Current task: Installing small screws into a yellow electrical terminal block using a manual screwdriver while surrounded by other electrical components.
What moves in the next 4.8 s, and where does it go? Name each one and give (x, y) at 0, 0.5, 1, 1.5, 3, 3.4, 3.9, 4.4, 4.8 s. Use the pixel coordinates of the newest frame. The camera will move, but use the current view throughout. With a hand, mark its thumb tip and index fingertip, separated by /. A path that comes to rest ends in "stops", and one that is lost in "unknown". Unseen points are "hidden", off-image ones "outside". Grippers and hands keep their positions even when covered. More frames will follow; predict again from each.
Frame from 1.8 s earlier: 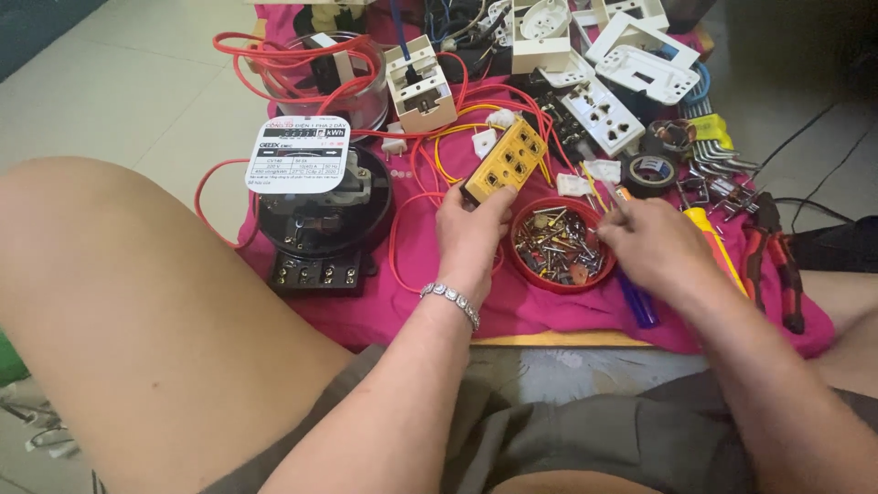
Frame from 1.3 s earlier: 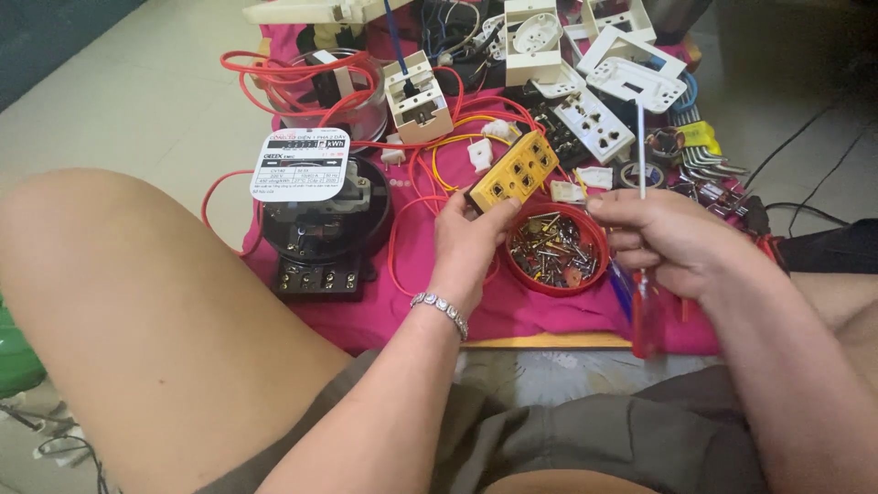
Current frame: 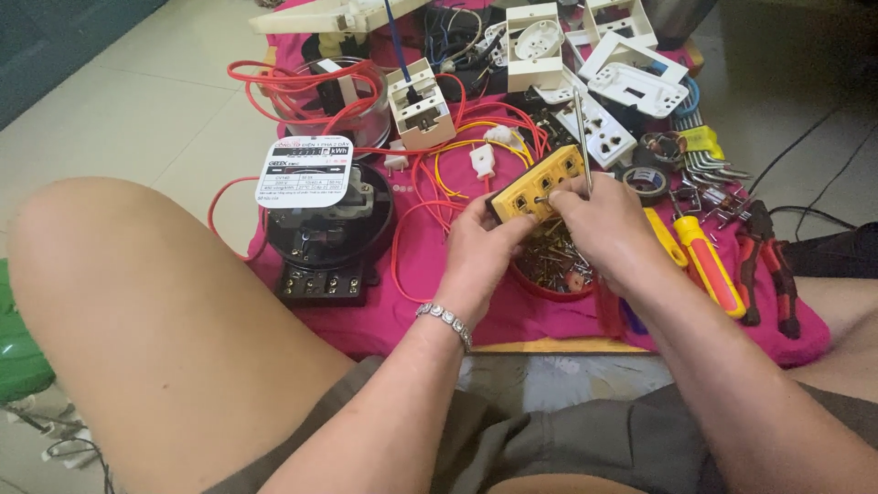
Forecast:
yellow socket block: (538, 184) (535, 184) (534, 182) (540, 189) (507, 172) stops
red-handled screwdriver: (590, 192) (596, 197) (589, 187) (615, 205) (624, 216) (619, 218) (602, 219) (624, 207) (628, 208)
left hand: (535, 222)/(512, 197) (534, 221)/(510, 198) (536, 219)/(512, 198) (539, 223)/(516, 195) (509, 203)/(491, 199) (510, 202)/(492, 199) (510, 203)/(492, 198) (511, 202)/(492, 198) (503, 202)/(495, 198)
right hand: (557, 200)/(554, 203) (565, 192)/(547, 205) (540, 203)/(546, 202) (553, 205)/(563, 208) (611, 245)/(585, 242) (610, 244)/(585, 237) (587, 236)/(589, 233) (599, 226)/(600, 232) (598, 221)/(614, 232)

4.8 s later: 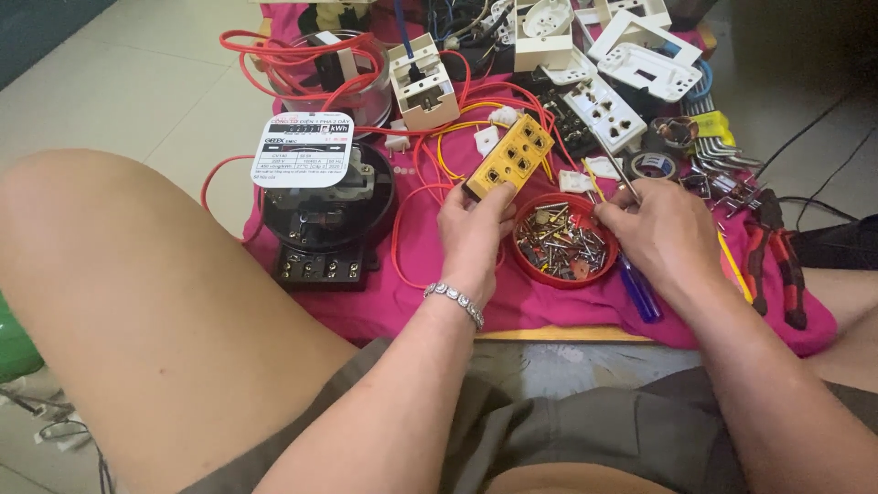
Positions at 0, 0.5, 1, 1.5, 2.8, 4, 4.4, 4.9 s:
red-handled screwdriver: (635, 196) (605, 209) (608, 209) (608, 206) (623, 204) (623, 200) (591, 174) (591, 174)
right hand: (604, 210)/(619, 221) (591, 222)/(571, 219) (599, 223)/(571, 215) (602, 224)/(571, 213) (613, 227)/(584, 224) (629, 215)/(615, 185) (560, 224)/(555, 212) (586, 207)/(588, 206)

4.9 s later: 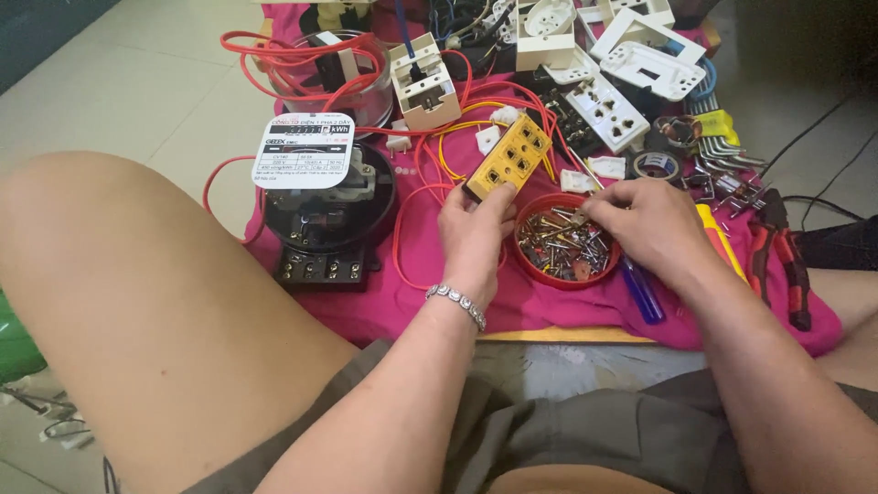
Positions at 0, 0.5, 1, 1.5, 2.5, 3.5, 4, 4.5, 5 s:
yellow socket block: (509, 156) (509, 157) (509, 158) (509, 158) (522, 162) (519, 166) stops
left hand: (516, 189)/(497, 186) (515, 188)/(495, 185) (515, 189)/(494, 184) (515, 189)/(494, 185) (522, 194)/(494, 173) (507, 209)/(497, 184) (504, 211)/(496, 188) (517, 204)/(488, 180) (519, 204)/(492, 178)
right hand: (588, 208)/(590, 208) (590, 226)/(562, 222) (585, 229)/(557, 221) (592, 227)/(560, 218) (588, 230)/(556, 231) (598, 231)/(566, 227) (578, 247)/(564, 243) (586, 252)/(554, 255) (599, 250)/(560, 261)

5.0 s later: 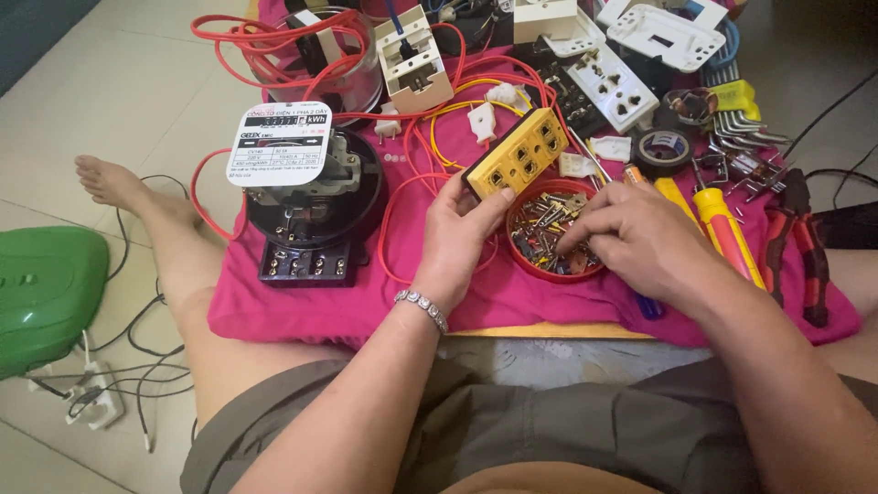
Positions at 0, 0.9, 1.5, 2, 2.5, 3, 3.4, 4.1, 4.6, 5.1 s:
small dark screw: hidden hidden hidden hidden hidden (591, 200) (598, 182) (576, 206) hidden hidden
right hand: (601, 239)/(560, 251) (616, 232)/(570, 235) (597, 243)/(576, 236) (578, 245)/(579, 247) (574, 251)/(579, 242) (599, 191)/(586, 173) (612, 186)/(591, 186) (592, 225)/(583, 210) (624, 198)/(616, 196) (601, 226)/(593, 218)

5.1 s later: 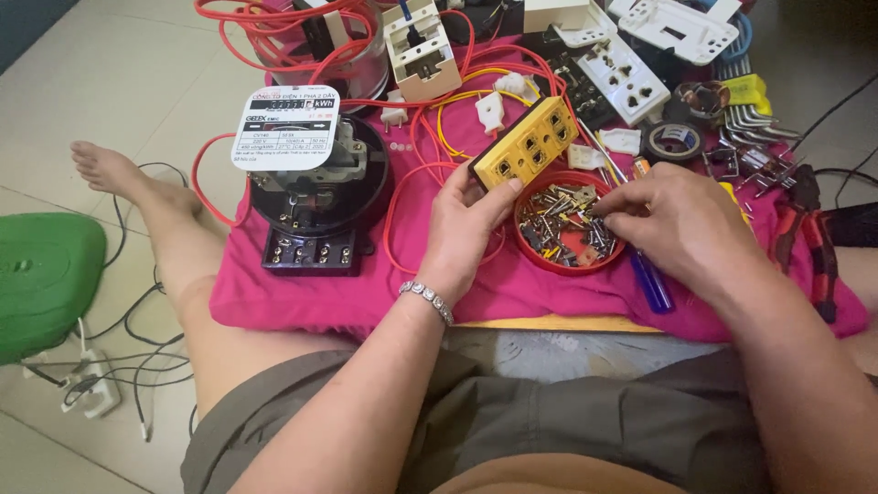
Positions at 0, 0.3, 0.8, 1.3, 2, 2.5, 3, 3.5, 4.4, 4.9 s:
right hand: (615, 220)/(605, 212) (577, 222)/(563, 208) (570, 233)/(547, 225) (575, 235)/(541, 226) (560, 228)/(542, 222) (553, 217)/(552, 215) (569, 187)/(574, 193) (560, 235)/(557, 227) (576, 220)/(554, 215) (587, 232)/(563, 228)

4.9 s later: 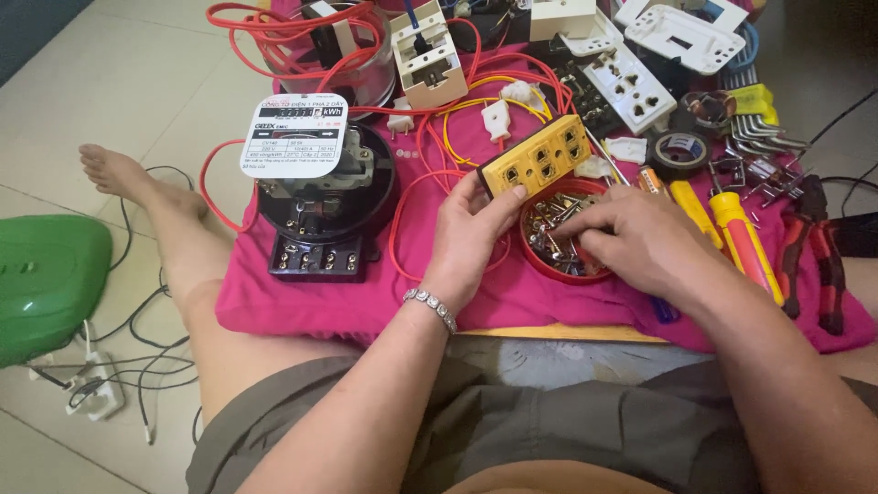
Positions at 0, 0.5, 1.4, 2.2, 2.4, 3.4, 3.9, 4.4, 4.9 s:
right hand: (589, 240)/(566, 236) (590, 238)/(564, 236) (584, 248)/(560, 247) (595, 249)/(570, 257) (589, 251)/(555, 246) (604, 257)/(576, 262) (653, 249)/(631, 249) (660, 241)/(633, 245) (658, 248)/(622, 254)

